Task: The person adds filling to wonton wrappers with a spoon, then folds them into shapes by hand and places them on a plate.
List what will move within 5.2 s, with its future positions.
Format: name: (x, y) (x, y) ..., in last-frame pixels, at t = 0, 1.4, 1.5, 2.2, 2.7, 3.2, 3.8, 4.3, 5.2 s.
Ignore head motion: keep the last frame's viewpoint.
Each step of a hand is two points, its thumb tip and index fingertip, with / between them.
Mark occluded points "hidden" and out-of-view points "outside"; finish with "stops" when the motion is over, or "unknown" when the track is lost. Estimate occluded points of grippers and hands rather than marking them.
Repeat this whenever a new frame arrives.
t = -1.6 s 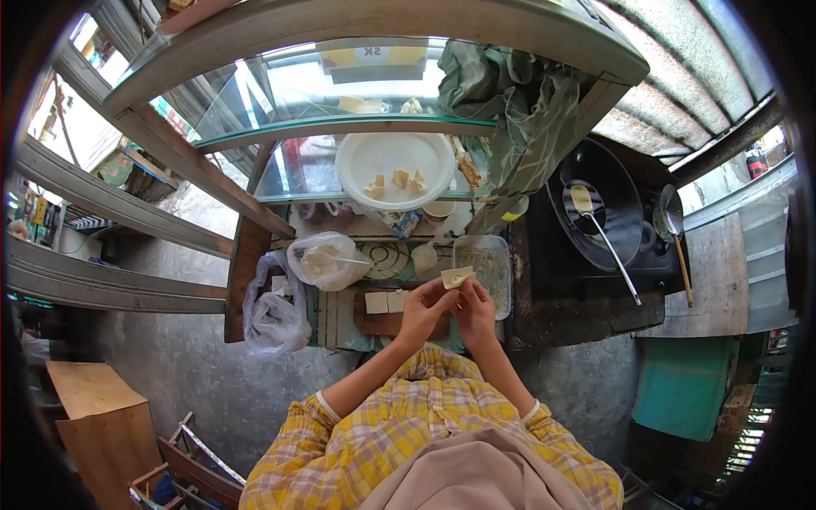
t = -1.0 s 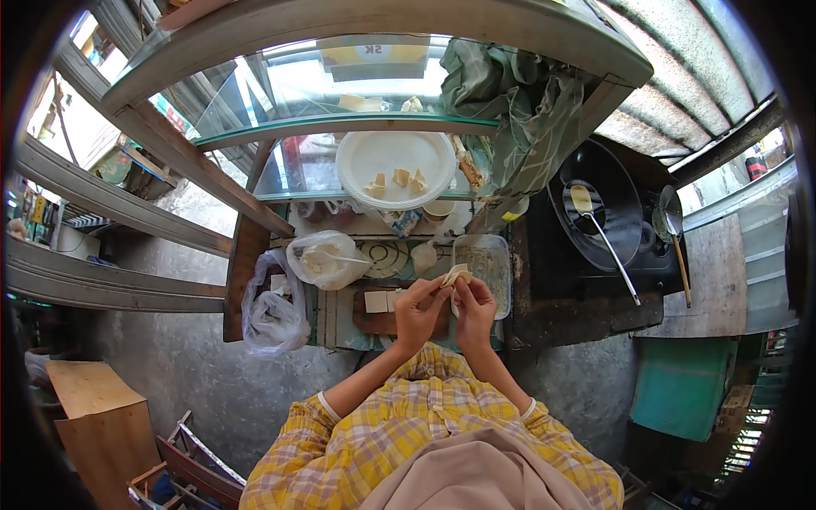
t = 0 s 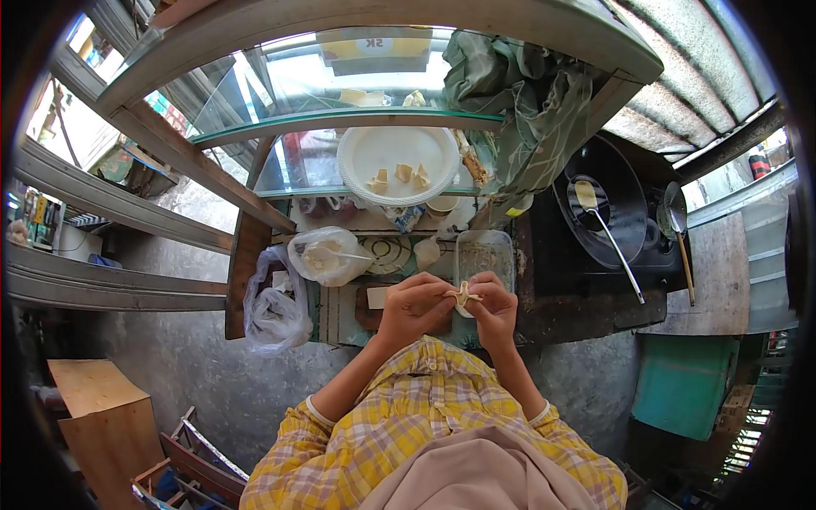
pale wonton wrapper: (463, 295) (416, 221) (390, 189) (364, 175) stops
small gold spoon: hidden (473, 304) (473, 304) (473, 304) (473, 304) (473, 304) (473, 304) (476, 293) (487, 290)
left hand: (449, 301)/(454, 290) (391, 257)/(387, 235) (373, 252)/(372, 236) (348, 263)/(350, 254) (356, 266)/(358, 258) (385, 304)/(379, 283) (386, 309)/(381, 288) (384, 307)/(380, 295) (459, 348)/(455, 344)
right hand: (465, 303)/(467, 293) (424, 229)/(426, 223) (403, 197)/(406, 189) (366, 176)/(367, 169) (372, 177)/(371, 169) (401, 251)/(393, 237) (425, 322)/(413, 304) (471, 309)/(474, 295) (499, 297)/(495, 295)

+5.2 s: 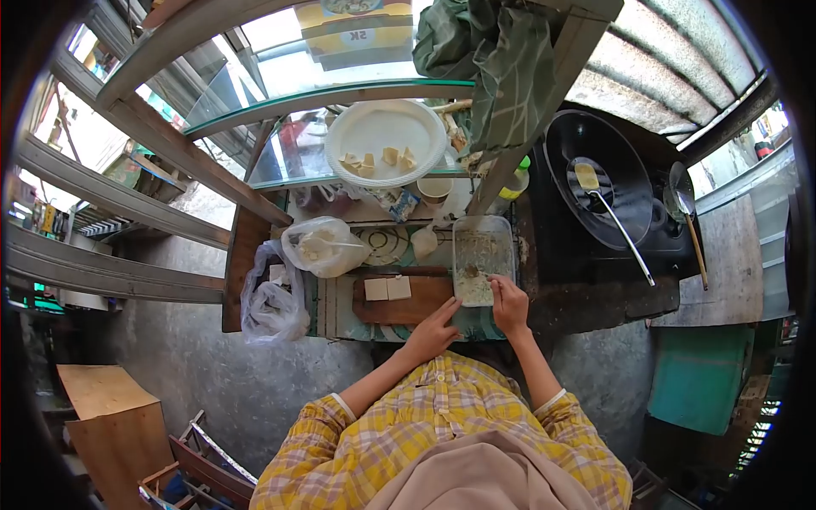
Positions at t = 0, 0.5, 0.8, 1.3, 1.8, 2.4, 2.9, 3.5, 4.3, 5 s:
pale wonton wrapper: hidden hidden hidden hidden hidden hidden hidden (456, 327) (477, 280) (476, 282)
small gold spoon: (483, 274) (476, 287) (485, 295) (499, 295) (489, 287) (487, 287) (491, 294) (514, 293) (529, 292) (522, 290)
left hand: (457, 337)/(453, 333) (454, 337)/(449, 335) (455, 338)/(449, 336) (457, 338)/(449, 336) (457, 339)/(449, 335) (457, 338)/(449, 336) (459, 339)/(450, 336) (457, 325)/(454, 321) (467, 277)/(474, 276) (466, 277)/(474, 276)
right hand: (496, 281)/(492, 280) (491, 289)/(487, 291) (510, 293)/(499, 302) (525, 297)/(515, 300) (507, 293)/(499, 293) (498, 290)/(492, 291) (513, 284)/(502, 292) (554, 296)/(537, 296) (582, 287)/(561, 289) (559, 306)/(542, 304)

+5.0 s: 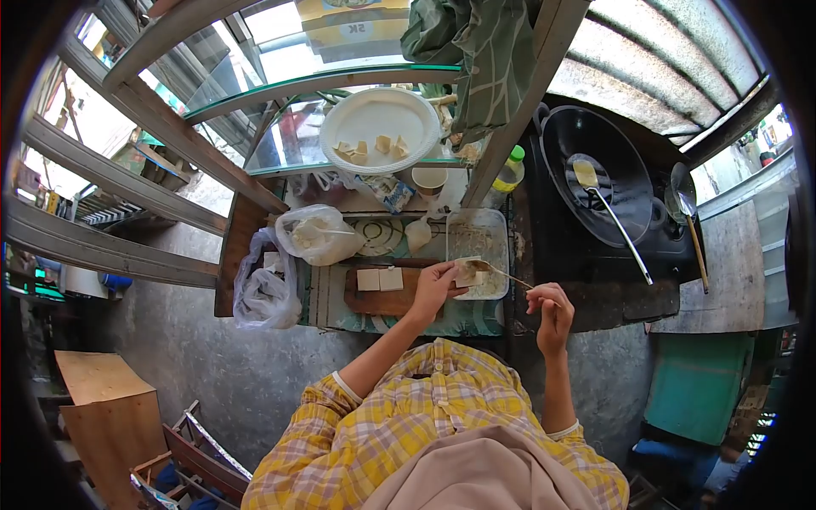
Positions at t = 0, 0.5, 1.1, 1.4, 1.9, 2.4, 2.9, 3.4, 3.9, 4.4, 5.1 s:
pale wonton wrapper: (467, 273) (470, 270) (475, 274) (475, 275) (452, 278) (445, 272) (474, 277) (479, 287) (483, 291) (488, 276) (487, 272)
small gold spoon: (505, 274) (511, 275) (512, 281) (513, 280) (505, 283) (505, 279) (522, 302) stops
left hand: (456, 267)/(465, 267) (456, 264)/(467, 263) (456, 264)/(474, 266) (455, 266)/(472, 267) (436, 274)/(448, 274) (434, 271)/(443, 269) (456, 271)/(470, 269) (463, 284)/(475, 287) (470, 291)/(479, 297) (484, 298)/(481, 271) (478, 285)/(480, 271)
right hand: (548, 297)/(532, 295) (564, 293)/(555, 299) (557, 296)/(553, 304) (558, 297)/(554, 303) (545, 302)/(541, 306) (548, 297)/(538, 294) (502, 302)/(504, 286) (488, 305)/(484, 284) (490, 301)/(487, 289) (500, 283)/(492, 278) (491, 286)/(490, 277)

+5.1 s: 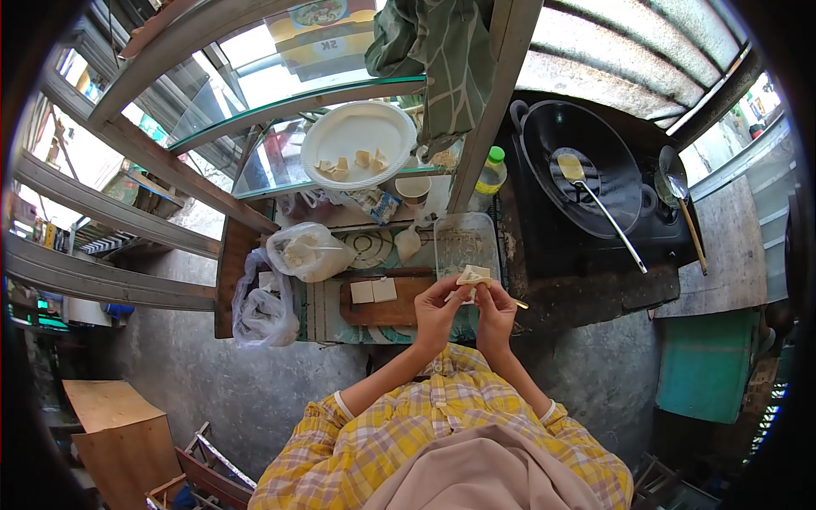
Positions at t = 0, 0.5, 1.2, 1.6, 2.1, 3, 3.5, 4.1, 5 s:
pale wonton wrapper: (473, 277) (477, 278) (477, 285) (499, 294) (499, 334) (361, 197) (368, 174) stops
small gold spoon: (519, 302) (519, 302) (519, 302) (519, 302) (519, 302) (519, 302) (519, 302) (519, 302) (471, 280)
left hand: (465, 290)/(466, 277) (467, 292)/(468, 279) (469, 295)/(470, 285) (491, 300)/(496, 290) (493, 341)/(499, 330) (311, 253)/(312, 237) (282, 253)/(290, 246) (370, 294)/(366, 277) (364, 299)/(362, 281)
right hand: (479, 290)/(476, 282) (479, 288)/(480, 280) (483, 294)/(484, 284) (510, 302)/(510, 294) (503, 344)/(512, 335) (350, 198)/(355, 190) (347, 175)/(349, 166) (423, 297)/(426, 293) (492, 279)/(484, 278)

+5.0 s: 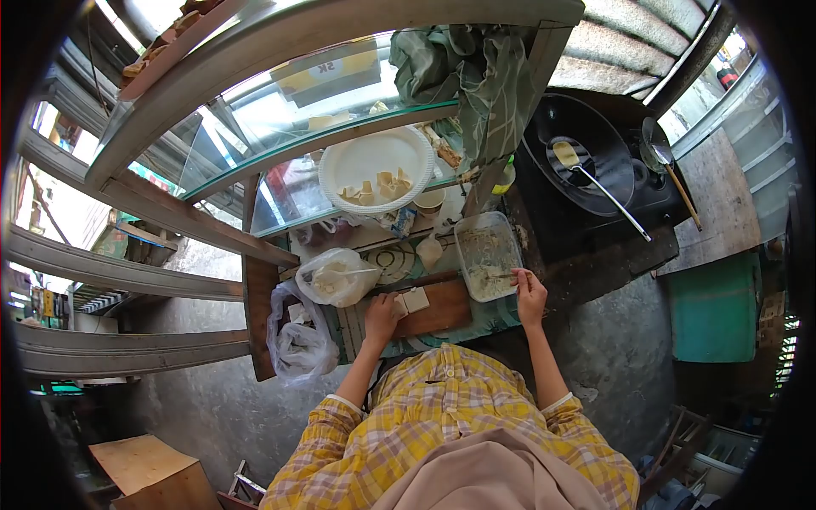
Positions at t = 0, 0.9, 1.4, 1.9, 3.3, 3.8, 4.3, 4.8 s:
pale wonton wrapper: (398, 306) hidden hidden hidden (497, 284) (493, 288) (489, 286) (452, 270)
small gold spoon: (502, 277) (493, 284) (503, 292) (516, 293) (530, 283) (531, 285) (530, 282) (530, 275)
left hand: (401, 313)/(396, 296) (468, 332)/(466, 328) (465, 336)/(460, 332) (467, 332)/(463, 328) (476, 270)/(491, 275) (473, 273)/(488, 277) (470, 272)/(485, 276) (439, 264)/(450, 261)
right hand: (521, 272)/(514, 273) (502, 287)/(501, 286) (521, 290)/(514, 294) (547, 293)/(536, 294) (570, 289)/(567, 298) (575, 290)/(572, 299) (578, 289)/(573, 298) (563, 294)/(554, 292)

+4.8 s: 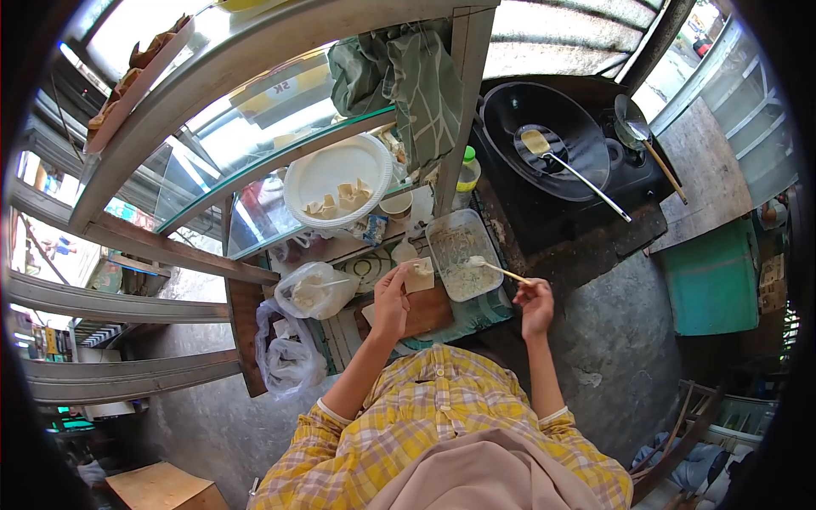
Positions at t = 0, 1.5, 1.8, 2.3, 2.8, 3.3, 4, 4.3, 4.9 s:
pale wonton wrapper: (418, 274) (464, 291) (472, 278) (466, 275) (466, 280) (469, 291) (470, 312) stops
small gold spoon: (502, 270) hidden hidden (470, 279) stops
left hand: (404, 269)/(417, 265) (454, 286)/(464, 284) (462, 298)/(462, 283) (459, 288)/(463, 275) (458, 295)/(464, 281) (461, 306)/(461, 291) (465, 322)/(463, 308) (464, 324)/(459, 310) (460, 325)/(456, 309)
right hand: (540, 286)/(530, 285) (472, 293)/(470, 287) (481, 285)/(479, 281) (472, 288)/(475, 280) (470, 290)/(473, 280) (477, 302)/(477, 289) (468, 314)/(477, 304) (468, 316)/(483, 300) (468, 318)/(504, 291)

